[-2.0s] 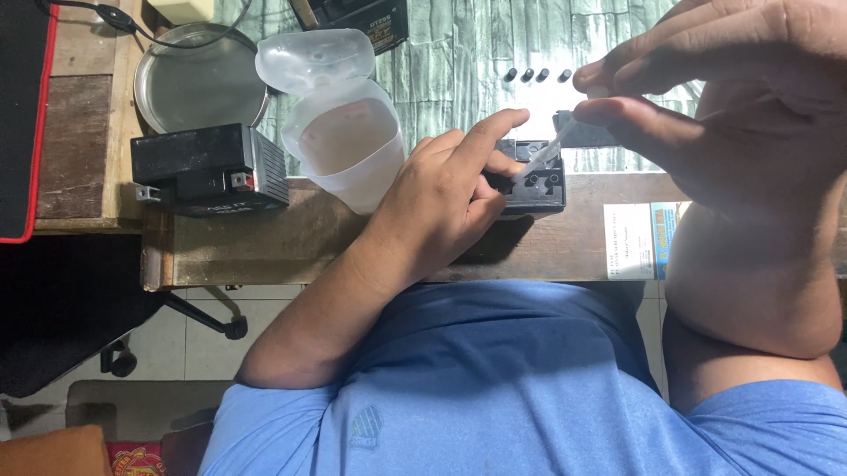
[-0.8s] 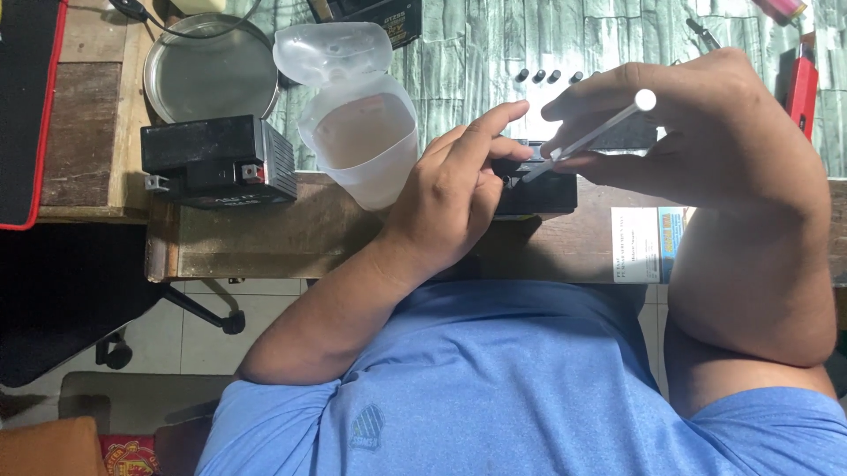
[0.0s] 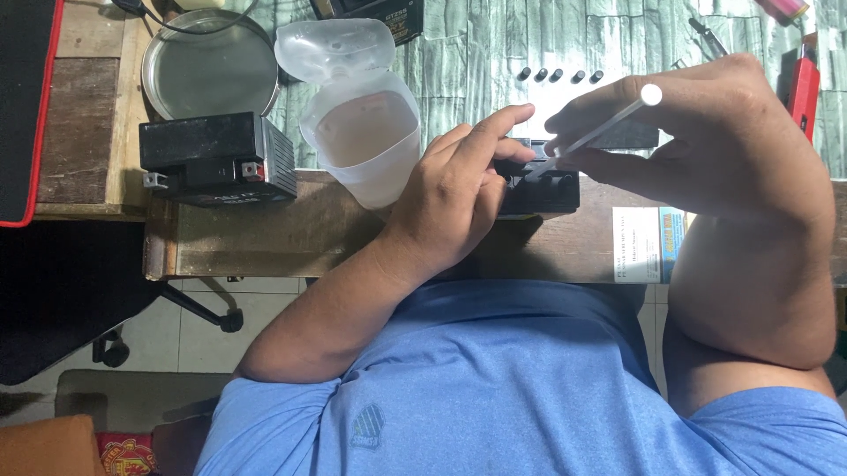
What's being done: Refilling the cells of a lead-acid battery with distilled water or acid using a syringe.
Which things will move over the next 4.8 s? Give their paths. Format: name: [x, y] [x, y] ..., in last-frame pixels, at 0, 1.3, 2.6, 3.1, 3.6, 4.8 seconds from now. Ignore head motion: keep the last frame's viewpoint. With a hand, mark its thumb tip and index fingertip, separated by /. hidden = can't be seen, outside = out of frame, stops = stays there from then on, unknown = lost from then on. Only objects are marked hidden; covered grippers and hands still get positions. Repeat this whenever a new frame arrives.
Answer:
clear plastic syringe with white plunger: [573, 145] [534, 168] [540, 162] [542, 168] [551, 161] [554, 142]
left hand: [485, 174]/[523, 107] [504, 171]/[526, 142] [486, 178]/[531, 128] [529, 187]/[532, 131] [539, 183]/[546, 137] [531, 184]/[525, 166]
right hand: [584, 170]/[580, 133] [576, 174]/[541, 154] [566, 166]/[546, 145] [564, 173]/[546, 151] [578, 164]/[565, 140] [541, 167]/[592, 61]

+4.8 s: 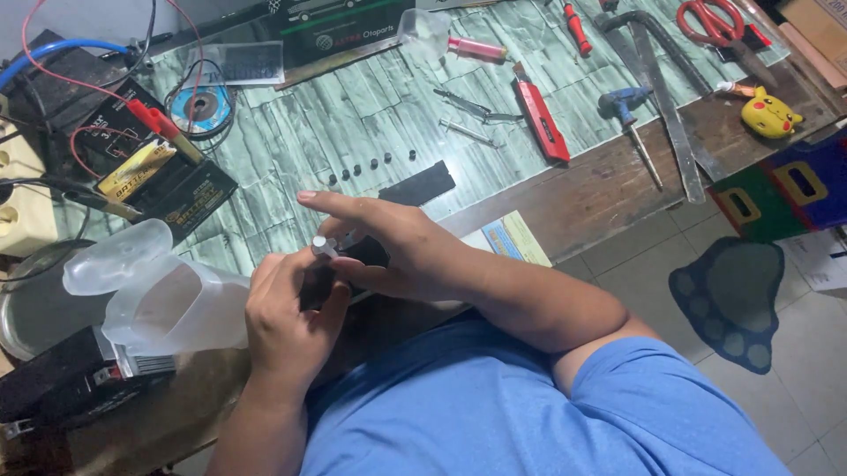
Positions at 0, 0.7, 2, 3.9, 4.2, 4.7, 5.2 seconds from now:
clear plastic syringe with white plunger: [326, 249] [300, 259] [193, 384] [403, 202] [349, 232] stops
clear plastic syringe with white plunger: hidden hidden outside outside [342, 363] [378, 291] [387, 236]
left hand: [346, 275]/[333, 264] [344, 267]/[321, 249] [370, 385]/[348, 377] outside [319, 422]/[297, 418] [360, 342]/[351, 332] [354, 309]/[323, 251]
right hand: [337, 264]/[309, 190] [335, 259]/[303, 224] [388, 242]/[366, 208] [471, 195]/[455, 186] [476, 196]/[467, 187] [375, 305]/[355, 300] [375, 258]/[378, 221]

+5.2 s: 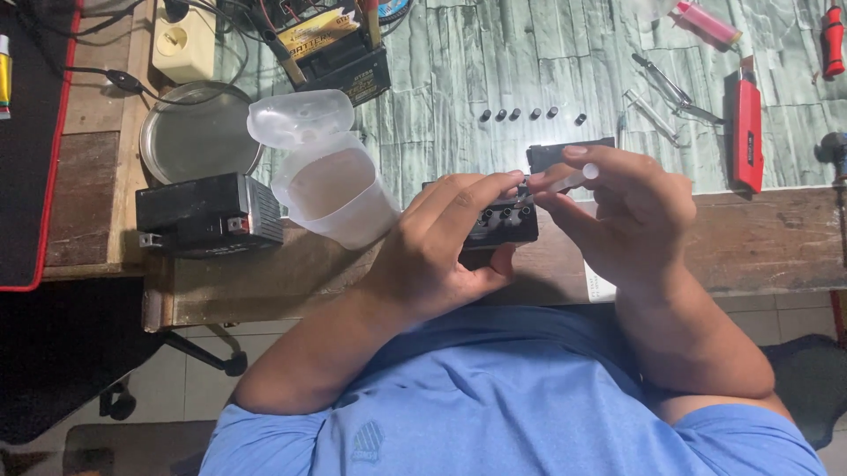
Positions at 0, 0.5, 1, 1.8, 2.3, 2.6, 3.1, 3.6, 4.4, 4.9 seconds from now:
clear plastic syringe with white plunger: [562, 184] [535, 181] [527, 184] [526, 181] [536, 169] [534, 175] [518, 192] [516, 181] [499, 185] [508, 170]
left hand: [504, 245]/[517, 173] [467, 212]/[513, 156] [498, 226]/[518, 162] [508, 207]/[510, 151] [511, 208]/[507, 153] [486, 196]/[493, 136] [458, 210]/[475, 128] [452, 216]/[470, 128] [491, 220]/[489, 165] [495, 201]/[500, 184]
right hand: [539, 202]/[574, 163] [521, 200]/[536, 162] [521, 204]/[530, 179] [549, 174]/[557, 153] [550, 175]/[566, 104] [535, 197]/[582, 119] [526, 194]/[538, 176] [525, 185]/[540, 158] [503, 193]/[508, 172] [522, 172]/[547, 130]

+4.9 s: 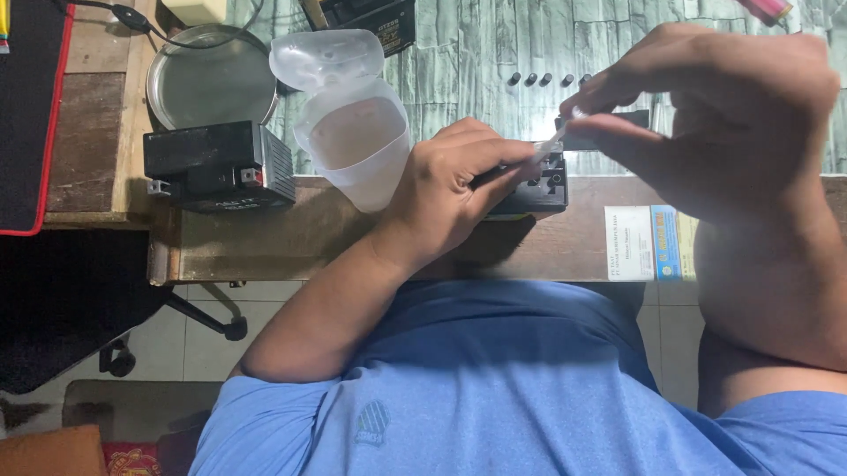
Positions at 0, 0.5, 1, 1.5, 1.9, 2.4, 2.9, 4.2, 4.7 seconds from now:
clear plastic syringe with white plunger: [551, 143] [565, 128] [554, 134] [555, 132] [552, 139] stops
left hand: [532, 176]/[540, 157] [538, 170]/[537, 164] [540, 177]/[530, 113] [533, 175]/[531, 116] [538, 176]/[530, 114] [480, 169]/[518, 100] [483, 169]/[519, 98] [481, 188]/[522, 103] [482, 190]/[521, 102]
right hand: [569, 144]/[606, 97] [603, 104]/[648, 57] [572, 133]/[609, 89] [562, 144]/[609, 77] [554, 165]/[608, 74] [553, 166]/[606, 75] [551, 170]/[607, 76] [549, 157]/[622, 69] [548, 151]/[631, 66]

